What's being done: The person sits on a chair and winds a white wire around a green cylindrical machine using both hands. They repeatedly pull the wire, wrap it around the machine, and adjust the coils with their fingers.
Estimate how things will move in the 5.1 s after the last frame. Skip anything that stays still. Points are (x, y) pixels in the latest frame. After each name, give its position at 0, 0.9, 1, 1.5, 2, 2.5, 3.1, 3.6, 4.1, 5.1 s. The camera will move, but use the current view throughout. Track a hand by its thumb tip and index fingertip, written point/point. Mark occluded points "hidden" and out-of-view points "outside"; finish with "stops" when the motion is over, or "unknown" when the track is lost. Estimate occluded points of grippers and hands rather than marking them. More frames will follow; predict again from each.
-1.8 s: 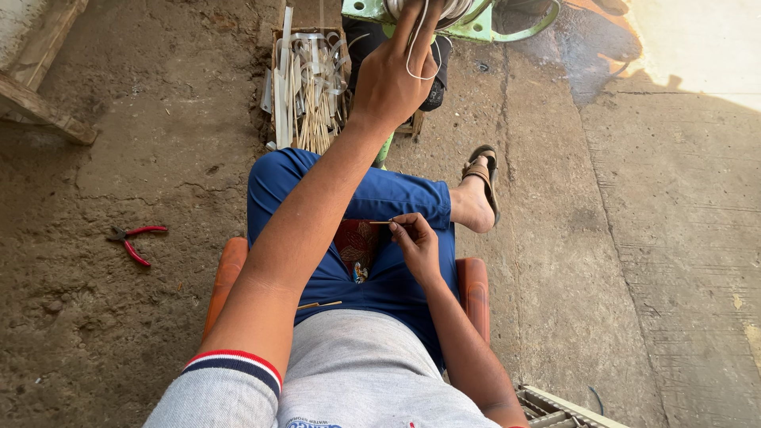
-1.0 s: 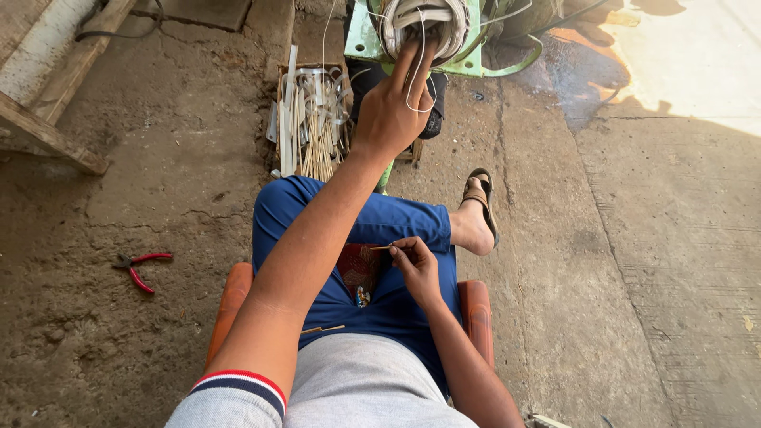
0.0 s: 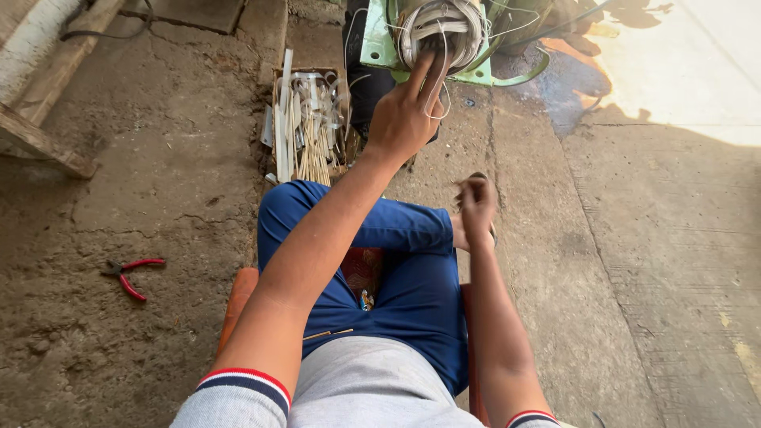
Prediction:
thin wooden stick: (464, 182) (439, 197) (440, 197) (439, 199) (434, 151) (423, 49) hidden hidden hidden hidden
left hand: (432, 98)/(440, 54) (426, 96)/(436, 51) (426, 95)/(435, 51) (388, 70)/(423, 49) (404, 74)/(426, 56) (404, 83)/(413, 57) (408, 72)/(428, 53) (415, 69)/(431, 50) (407, 70)/(426, 59) (427, 13)/(436, 3)
right hand: (464, 183)/(464, 183) (444, 194)/(449, 194) (444, 194)/(449, 194) (443, 196)/(448, 197) (473, 190)/(476, 187) (439, 64)/(443, 59) (461, 65)/(464, 50) (448, 62)/(452, 61) (438, 59)/(443, 58) (426, 91)/(427, 56)

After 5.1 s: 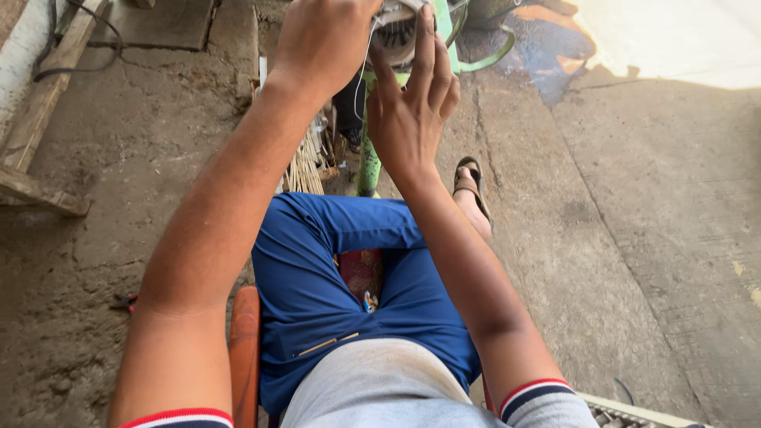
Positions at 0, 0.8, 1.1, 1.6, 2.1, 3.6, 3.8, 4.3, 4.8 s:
thin wooden stick: hidden hidden hidden (464, 134) (441, 129) hidden hidden hidden hidden
left hand: (369, 5)/outside (366, 7)/outside (338, 38)/outside (427, 131)/(405, 64) (395, 73)/(402, 45) (426, 87)/(427, 55) (426, 89)/(425, 53) (424, 104)/(426, 50) (417, 106)/(431, 50)
right hand: (382, 87)/(376, 51) (386, 65)/(381, 29) (419, 96)/(403, 65) (487, 118)/(484, 124) (470, 127)/(474, 119) (441, 70)/(441, 73) (442, 68)/(439, 71) (446, 61)/(439, 68) (448, 83)/(430, 60)

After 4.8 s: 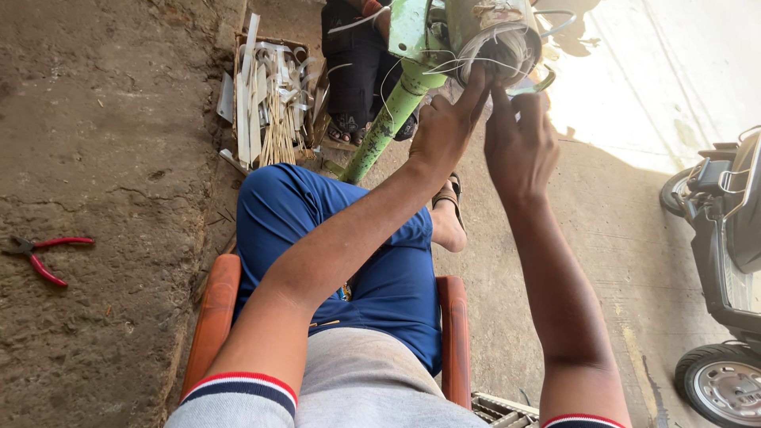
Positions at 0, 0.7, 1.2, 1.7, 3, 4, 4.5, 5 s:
right hand: (503, 103)/(498, 78) (490, 107)/(499, 72) (490, 99)/(496, 72) (473, 174)/(498, 144) (448, 249)/(449, 242) (488, 103)/(508, 90) (490, 103)/(507, 93) (489, 105)/(507, 86)

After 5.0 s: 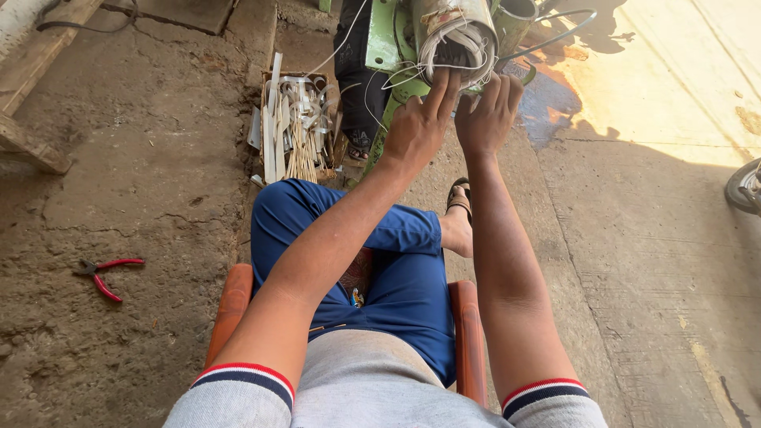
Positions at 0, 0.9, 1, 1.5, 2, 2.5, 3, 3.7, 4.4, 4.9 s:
left hand: (433, 112)/(450, 66) (440, 112)/(449, 68) (439, 113)/(449, 67) (404, 93)/(441, 70) (417, 71)/(416, 69) (405, 70)/(418, 64) (401, 74)/(400, 71) (383, 83)/(419, 49) (345, 80)/(344, 89) (376, 15)/(381, 15)
right hand: (473, 96)/(486, 75) (473, 97)/(489, 70) (473, 98)/(490, 69) (484, 107)/(504, 78) (440, 88)/(445, 65) (432, 82)/(442, 67) (439, 71)/(442, 66) (441, 89)/(437, 53) (446, 196)/(460, 173) (465, 234)/(467, 224)

